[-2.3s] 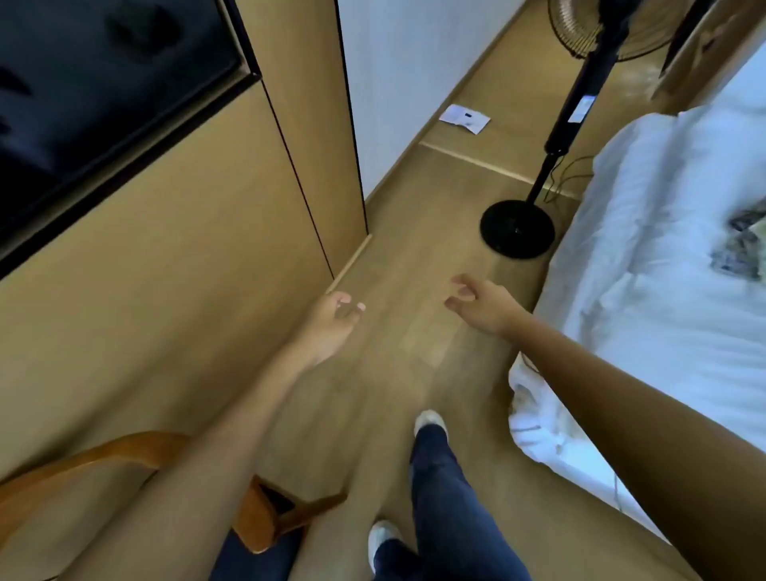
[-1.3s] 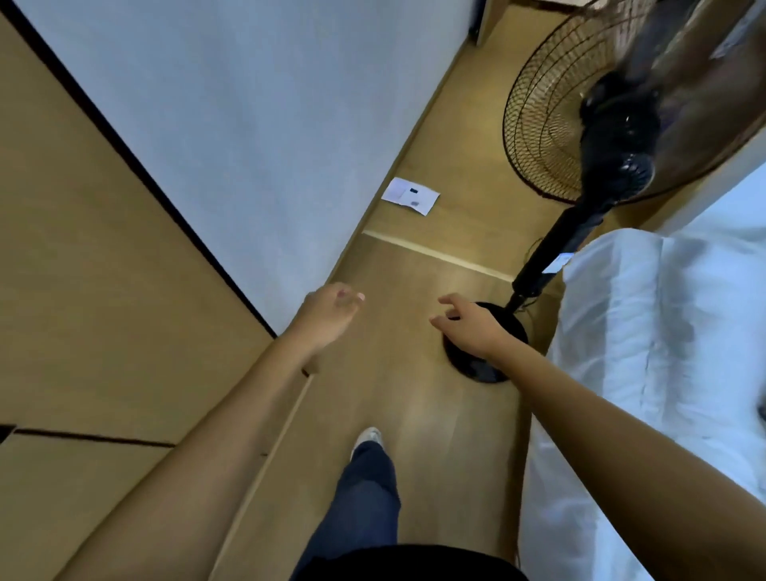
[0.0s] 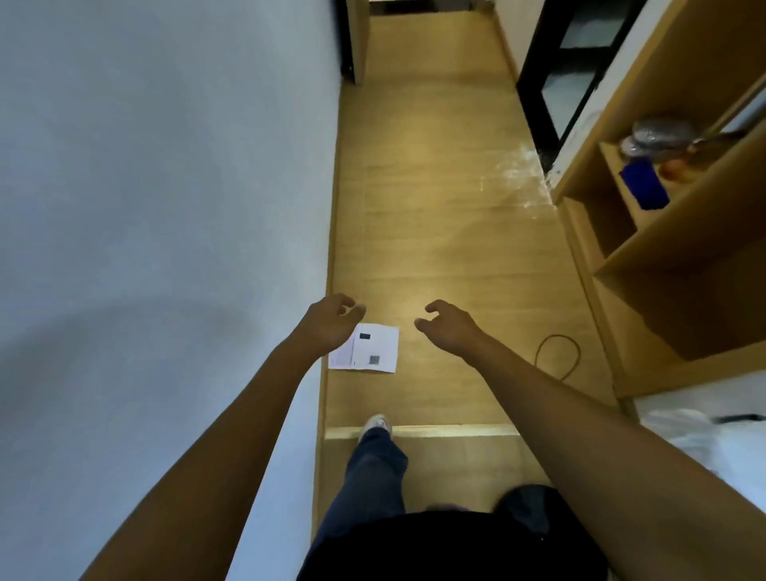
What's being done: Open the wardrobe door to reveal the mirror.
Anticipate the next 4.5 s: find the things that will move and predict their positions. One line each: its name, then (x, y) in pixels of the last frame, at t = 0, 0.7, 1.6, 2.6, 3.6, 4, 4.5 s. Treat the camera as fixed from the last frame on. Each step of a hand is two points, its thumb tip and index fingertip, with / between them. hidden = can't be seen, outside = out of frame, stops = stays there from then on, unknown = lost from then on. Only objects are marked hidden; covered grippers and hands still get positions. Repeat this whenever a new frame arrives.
full-length framed mirror: (747, 111) (747, 111) (747, 111) outside outside outside outside
left hand: (363, 303)/(354, 302) (507, 110)/(495, 122) (736, 4)/(729, 18) outside outside outside outside
right hand: (414, 318)/(425, 311) (539, 132)/(545, 142) outside outside outside outside outside

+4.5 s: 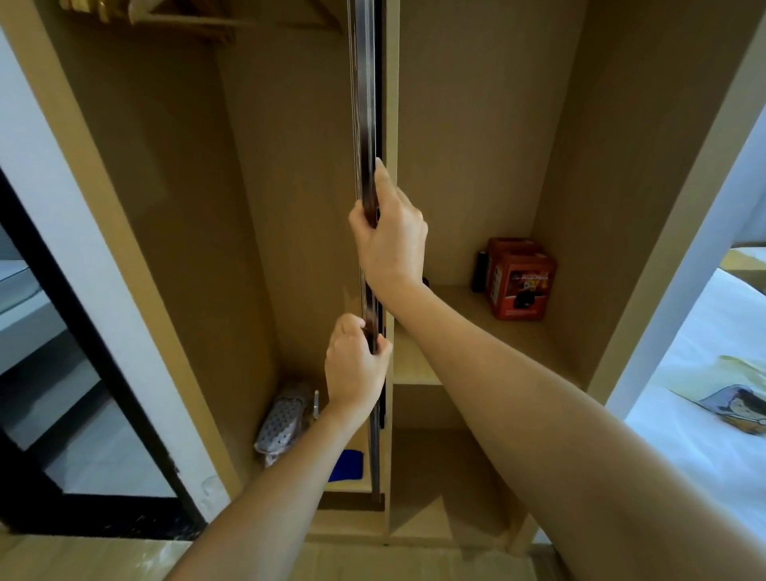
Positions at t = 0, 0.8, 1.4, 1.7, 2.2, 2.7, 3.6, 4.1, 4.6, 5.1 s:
full-length framed mirror: (369, 246) (367, 259) (397, 227) (403, 204) (387, 201) (373, 186) (367, 182) (370, 184) (370, 198) (370, 198)
left hand: (382, 335)/(367, 329) (385, 353)/(366, 345) (450, 337)/(436, 338) (468, 324)/(462, 323) (487, 314)/(471, 299) (355, 239)/(342, 204) (344, 255)/(339, 200) (344, 251)/(342, 196) (344, 253)/(330, 206) (312, 331)/(296, 297)
right hand: (364, 200)/(381, 158) (362, 211)/(380, 160) (448, 207)/(449, 200) (475, 198)/(473, 191) (485, 188)/(486, 171) (437, 210)/(458, 144) (411, 242)/(421, 187) (412, 236)/(421, 185) (401, 244)/(407, 193) (331, 322)/(332, 282)

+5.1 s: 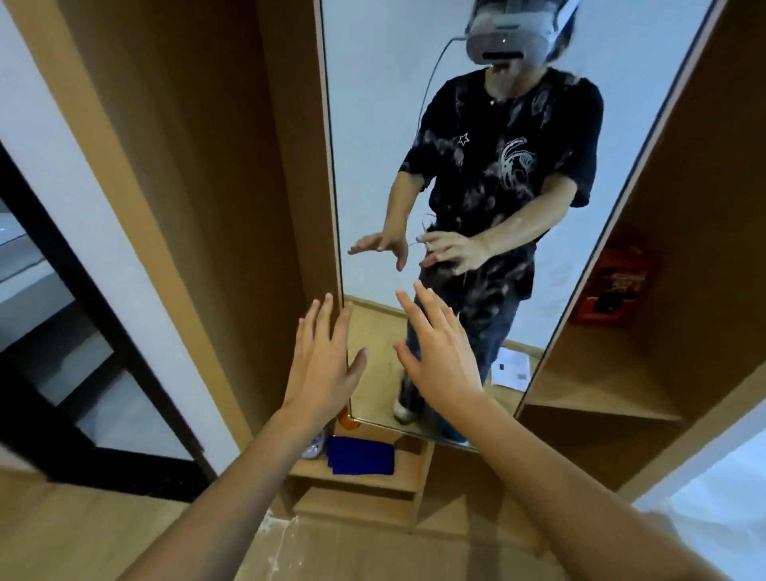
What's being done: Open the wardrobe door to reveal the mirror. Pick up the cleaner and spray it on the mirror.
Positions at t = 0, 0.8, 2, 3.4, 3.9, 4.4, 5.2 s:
orange spray bottle: (348, 419) (348, 419) (348, 419) (290, 429) (301, 404) (458, 305) (571, 135)
left hand: (370, 344)/(350, 298) (248, 427)/(246, 402) (312, 443)/(309, 426) (280, 461)/(278, 416) (292, 465)/(294, 407) (469, 395)/(455, 320) (602, 208)/(582, 148)
right hand: (396, 337)/(401, 285) (267, 437)/(282, 398) (333, 429)/(355, 414) (264, 430)/(276, 428) (247, 403)/(270, 400) (400, 278)/(432, 262) (549, 4)/(554, 20)

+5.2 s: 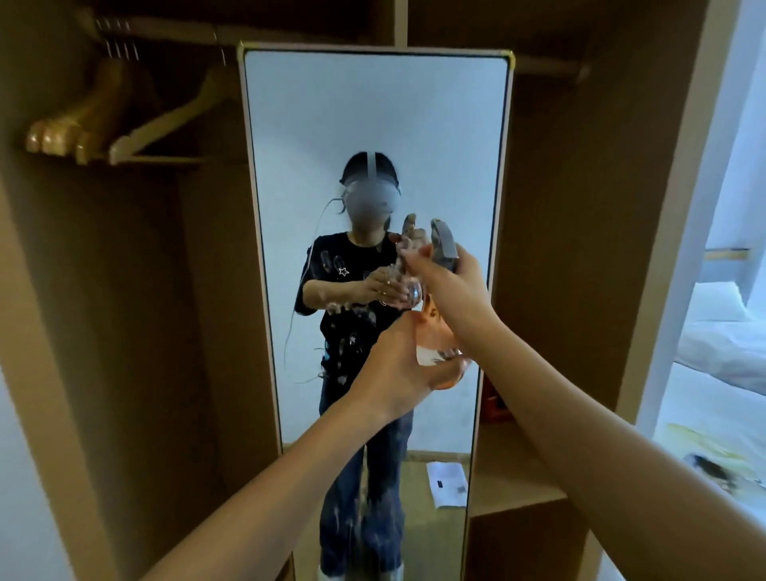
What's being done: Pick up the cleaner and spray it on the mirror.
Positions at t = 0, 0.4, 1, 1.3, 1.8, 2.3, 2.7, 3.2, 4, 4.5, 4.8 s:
orange spray bottle: (440, 311) (452, 352) (433, 401) (426, 400) (434, 357) (465, 238) (479, 226) (448, 232) (372, 224) (335, 228) (311, 227)
left hand: (470, 359)/(448, 326) (440, 324)/(436, 337) (396, 305)/(407, 295) (395, 300)/(405, 294) (394, 297)/(406, 293) (497, 302)/(477, 262) (514, 275)/(491, 222) (485, 281)/(463, 235) (404, 281)/(390, 246) (372, 277)/(354, 241) (347, 278)/(327, 243)
right hand: (410, 253)/(414, 256) (431, 283)/(419, 287) (404, 324)/(388, 314) (398, 322)/(386, 311) (418, 284)/(405, 287) (446, 167)/(444, 184) (466, 126)/(465, 151) (424, 153)/(416, 165) (352, 150)/(343, 170) (304, 150)/(305, 174) (286, 148)/(278, 167)

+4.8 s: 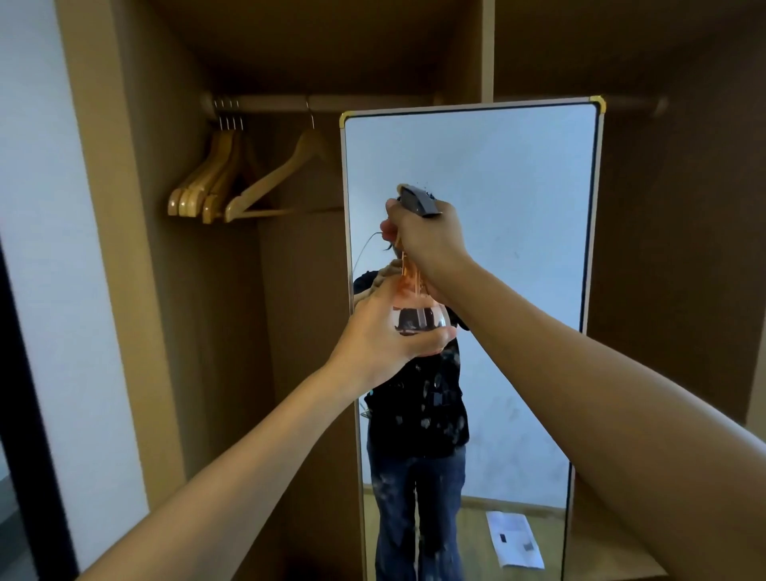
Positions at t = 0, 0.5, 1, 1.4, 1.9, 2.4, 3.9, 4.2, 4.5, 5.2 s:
orange spray bottle: (416, 276) (413, 308) (411, 355) (434, 364) (478, 363) (532, 363) (617, 391) (606, 420) (574, 419) (507, 423)
left hand: (458, 326)/(436, 291) (451, 358)/(425, 316) (452, 403)/(426, 358) (472, 418)/(448, 372) (519, 420)/(493, 373) (575, 426)/(552, 379) (674, 452)/(625, 385) (660, 488)/(611, 421) (627, 484)/(585, 424) (548, 487)/(523, 437)
right hand: (393, 202)/(387, 221) (385, 238)/(383, 254) (381, 274)/(383, 290) (413, 287)/(408, 300) (451, 280)/(451, 291) (500, 283)/(493, 300) (590, 293)/(585, 309) (569, 329)/(570, 346) (543, 338)/(538, 352) (477, 343)/(472, 357)

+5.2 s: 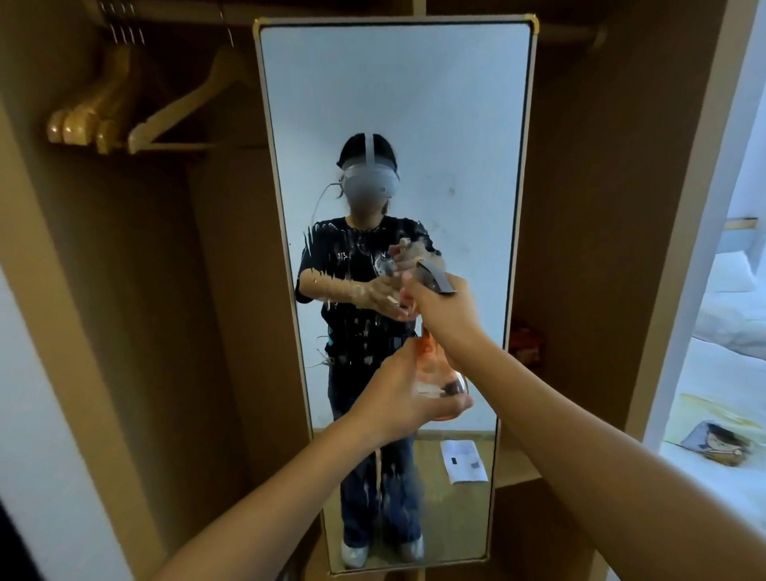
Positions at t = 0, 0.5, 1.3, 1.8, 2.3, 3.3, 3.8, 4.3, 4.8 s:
orange spray bottle: (437, 347) (396, 352) (347, 384) (346, 430) (360, 448) (435, 442) (468, 442) (493, 444) (516, 454)
left hand: (470, 399)/(450, 358) (430, 404)/(408, 360) (373, 431)/(357, 387) (370, 476)/(358, 424) (383, 500)/(370, 448) (462, 495)/(443, 437) (496, 495)/(477, 437) (527, 498)/(504, 435) (546, 506)/(528, 453)
right hand: (410, 274)/(406, 289) (368, 273)/(369, 300) (318, 305)/(323, 330) (317, 359)/(321, 371) (340, 377)/(342, 393) (408, 356)/(413, 386) (445, 360)/(445, 380) (467, 361)/(471, 387) (491, 373)/(493, 386)

